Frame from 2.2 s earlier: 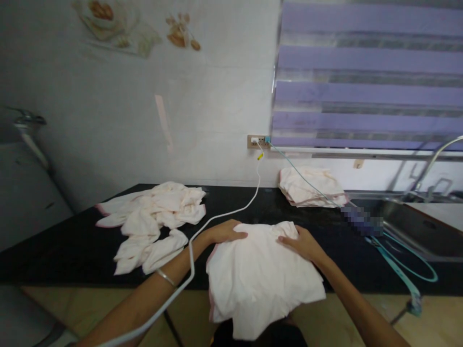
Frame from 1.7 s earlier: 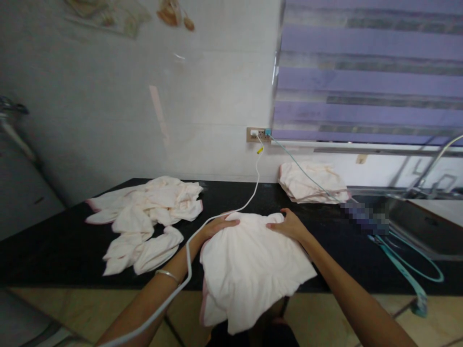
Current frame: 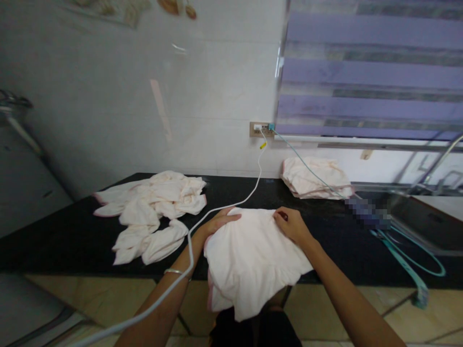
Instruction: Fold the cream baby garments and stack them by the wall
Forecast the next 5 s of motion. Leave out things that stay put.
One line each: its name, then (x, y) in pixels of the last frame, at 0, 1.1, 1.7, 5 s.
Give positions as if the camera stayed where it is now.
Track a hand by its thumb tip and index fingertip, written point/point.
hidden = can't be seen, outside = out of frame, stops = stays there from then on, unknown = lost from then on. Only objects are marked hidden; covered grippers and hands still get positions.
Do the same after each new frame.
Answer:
folded cream baby garment: (255, 258) (253, 259) (254, 259) (310, 167)
left hand: (241, 216)/(241, 209) (241, 216)/(241, 210) (241, 225)/(242, 213) (299, 160)/(299, 154)
right hand: (276, 215)/(274, 218) (281, 217)/(280, 213) (281, 212)/(278, 207) (326, 159)/(329, 154)

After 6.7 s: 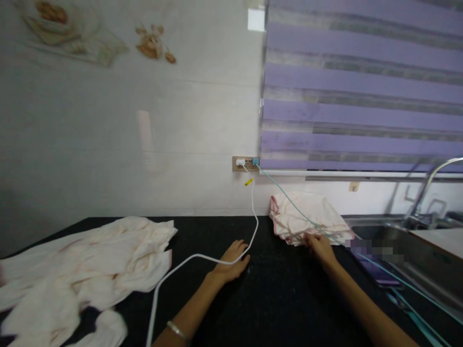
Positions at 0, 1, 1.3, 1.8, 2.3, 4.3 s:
left hand: (249, 256)/(249, 246) (247, 263)/(248, 252) (248, 263)/(247, 252) (248, 264)/(248, 252) (240, 257)/(242, 266) (279, 272)/(273, 275)

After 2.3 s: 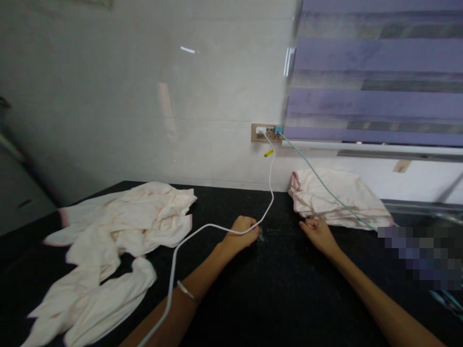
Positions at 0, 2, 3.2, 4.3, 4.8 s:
cream baby shirt with pink trim: hidden (222, 229) (247, 218) (244, 231) (257, 227)
loose heap of cream baby garments: (116, 243) (116, 243) (134, 250) (151, 255) (140, 256)
left hand: (257, 228)/(258, 236) (301, 250)/(293, 252) (232, 220)/(232, 219) (250, 230)/(244, 216) (217, 211)/(209, 204)
right hand: (299, 223)/(314, 233) (272, 271)/(267, 229) (332, 213)/(329, 212) (302, 228)/(296, 226) (331, 216)/(330, 210)

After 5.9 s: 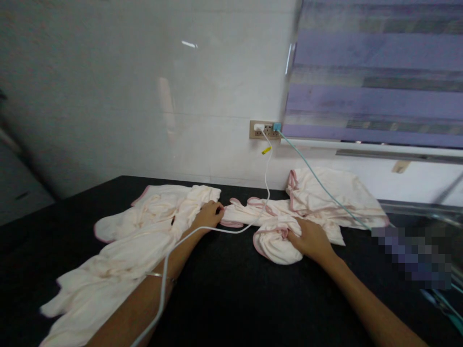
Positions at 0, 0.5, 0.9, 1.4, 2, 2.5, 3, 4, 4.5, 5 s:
cream baby shirt with pink trim: (279, 229) (278, 229) (277, 228) (265, 257) (257, 275) (261, 277) (261, 269) (259, 270) (253, 276) (251, 276)
loose heap of cream baby garments: (134, 251) (128, 243) (107, 238) (108, 232) (99, 251) stops
left hand: (224, 210)/(224, 212) (215, 200)/(215, 201) (190, 196)/(190, 198) (192, 197)/(191, 198) (246, 231)/(247, 219) (254, 235)/(255, 234) (234, 217)/(238, 209) (252, 248)/(238, 251) (242, 252)/(228, 241) (244, 235)/(246, 220)
right hand: (287, 233)/(288, 221) (290, 232)/(289, 221) (290, 233)/(288, 221) (275, 261)/(266, 246) (278, 243)/(274, 232) (294, 227)/(293, 230) (301, 218)/(299, 216) (286, 234)/(287, 224) (260, 292)/(251, 264) (296, 319)/(251, 264)

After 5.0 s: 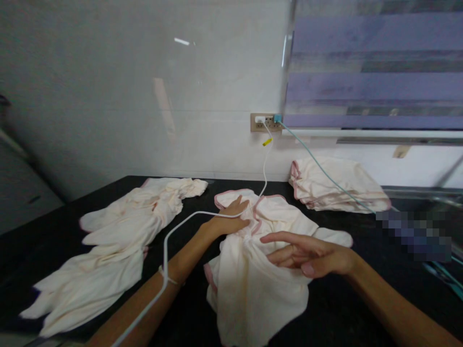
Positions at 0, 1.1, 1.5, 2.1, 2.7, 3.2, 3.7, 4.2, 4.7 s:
cream baby shirt with pink trim: (260, 260) (255, 251) (249, 241) (250, 242) (279, 272) (281, 267) (273, 238) (265, 258) (264, 262)
left hand: (251, 223)/(252, 210) (212, 190)/(215, 193) unknown
right hand: (307, 282)/(261, 243) (277, 242)/(274, 238) (279, 233)/(279, 217) (280, 238)/(287, 237) (286, 228)/(279, 216) (293, 222)/(291, 215) (289, 222)/(297, 230) (278, 231)/(289, 246) (278, 237)/(273, 231)

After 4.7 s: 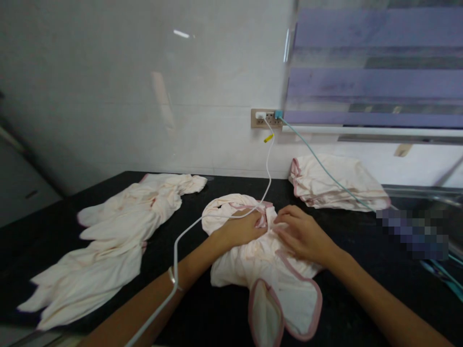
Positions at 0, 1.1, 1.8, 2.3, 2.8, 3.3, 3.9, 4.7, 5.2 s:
cream baby shirt with pink trim: (262, 258) (265, 249) (272, 248) (273, 242) (272, 275) (271, 275) (267, 269) (263, 261) (257, 251)
left hand: (267, 226)/(260, 228) (290, 283)/(279, 266) (292, 241)/(288, 232) (292, 284)/(286, 284) (284, 238)/(274, 246) (256, 218)/(250, 204) (225, 194)/(215, 183) (251, 211)/(251, 199) (242, 204)/(244, 195)
right hand: (277, 233)/(271, 228) (287, 227)/(291, 220) (318, 201)/(314, 193) (290, 225)/(289, 218) (295, 222)/(294, 216) (285, 233)/(279, 223) (288, 226)/(289, 218) (281, 227)/(285, 213) (287, 223)/(283, 217)

